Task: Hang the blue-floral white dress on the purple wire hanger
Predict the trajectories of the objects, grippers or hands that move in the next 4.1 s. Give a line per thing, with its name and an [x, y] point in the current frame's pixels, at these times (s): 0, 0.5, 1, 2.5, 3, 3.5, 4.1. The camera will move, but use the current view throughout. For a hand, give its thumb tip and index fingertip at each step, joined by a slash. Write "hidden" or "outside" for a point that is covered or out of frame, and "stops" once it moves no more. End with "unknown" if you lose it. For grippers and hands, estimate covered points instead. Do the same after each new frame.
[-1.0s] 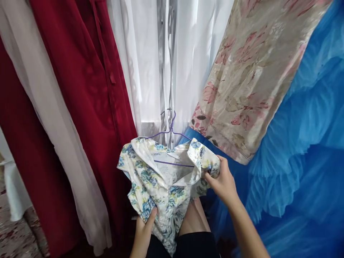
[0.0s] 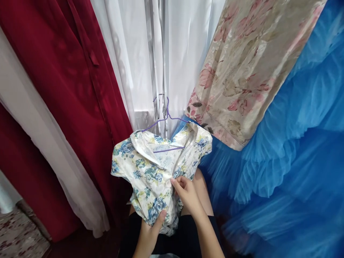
blue-floral white dress: [160, 179] [166, 171] [163, 164] [186, 173] [189, 202] [185, 208] [157, 170]
left hand: [165, 210]/[159, 197] [164, 193]/[161, 186] [171, 188]/[174, 193] [161, 168]/[164, 167] [180, 178]/[181, 168] [156, 197]/[152, 201] [134, 139]/[136, 140]
right hand: [170, 179]/[175, 189] [169, 185]/[172, 193] [169, 131]/[171, 138] [204, 171]/[204, 173] [194, 199]/[182, 192] [199, 189]/[208, 189] [172, 147]/[172, 151]

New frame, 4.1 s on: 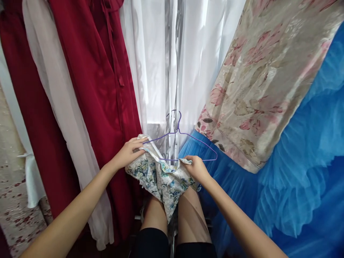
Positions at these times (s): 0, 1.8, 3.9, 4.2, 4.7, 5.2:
blue-floral white dress: [166, 183] [175, 186] [157, 192] [160, 193] [165, 191] [163, 183]
purple wire hanger: [177, 145] [178, 138] [167, 145] stops
left hand: [146, 150]/[148, 151] [137, 150]/[137, 150] unknown
right hand: [182, 161]/[182, 165] [226, 151]/[213, 159] [175, 193]/[177, 201] [174, 196]/[182, 208] [175, 199]/[179, 212] [170, 166]/[174, 178]

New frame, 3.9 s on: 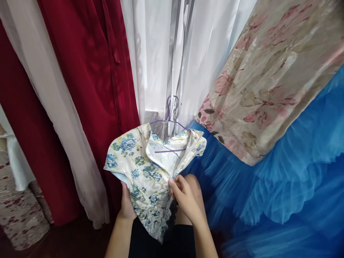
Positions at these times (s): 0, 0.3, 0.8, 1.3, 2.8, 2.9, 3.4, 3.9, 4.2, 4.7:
blue-floral white dress: [153, 179] [156, 180] [161, 179] [160, 171] [169, 178] [170, 182] [169, 221] [185, 222] [185, 188] [173, 181]
right hand: [171, 181]/[173, 188] [171, 184]/[177, 195] [171, 187]/[175, 198] [168, 154]/[172, 166] [180, 171]/[178, 176] [184, 174]/[181, 178] [183, 208]/[179, 215] [212, 216]/[208, 212] [219, 150]/[217, 151] [189, 134]/[191, 142]

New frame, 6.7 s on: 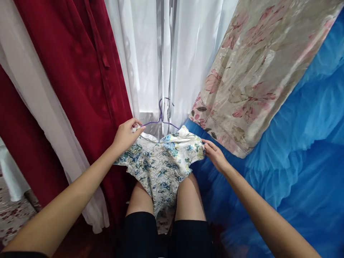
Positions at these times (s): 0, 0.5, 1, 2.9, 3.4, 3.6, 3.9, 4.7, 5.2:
blue-floral white dress: [161, 166] [161, 164] [162, 169] [167, 187] [157, 176] [158, 176] [158, 175] [172, 171] [169, 171]
purple wire hanger: [161, 127] [161, 126] [155, 117] [170, 133] stops
left hand: [144, 128]/[142, 127] [136, 127]/[136, 131] [137, 119]/[136, 122] unknown
right hand: [204, 145]/[200, 145] [203, 147]/[198, 147] [193, 118]/[194, 127] [219, 143]/[214, 144] [170, 176]/[168, 185] [176, 173]/[172, 182] [175, 170]/[176, 180] [176, 189]/[180, 202] [176, 187]/[179, 197]

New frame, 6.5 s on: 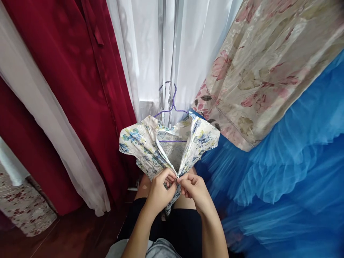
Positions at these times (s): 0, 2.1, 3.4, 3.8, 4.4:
blue-floral white dress: [168, 159] [168, 155] [186, 213] [169, 216] [156, 163]
right hand: [177, 178]/[180, 185] [166, 161]/[168, 166] [229, 236]/[189, 206] [210, 215]/[200, 197] [177, 138]/[182, 145]

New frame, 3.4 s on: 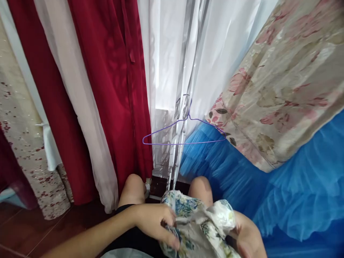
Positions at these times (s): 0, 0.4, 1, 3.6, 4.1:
blue-floral white dress: [196, 226] [177, 226] [167, 169] hidden hidden
purple wire hanger: [187, 130] [187, 130] [187, 130] hidden [178, 130]
right hand: outside/[199, 220] [222, 232]/[211, 212] [190, 148]/[194, 156] [216, 239]/[195, 218] [188, 206]/[182, 208]

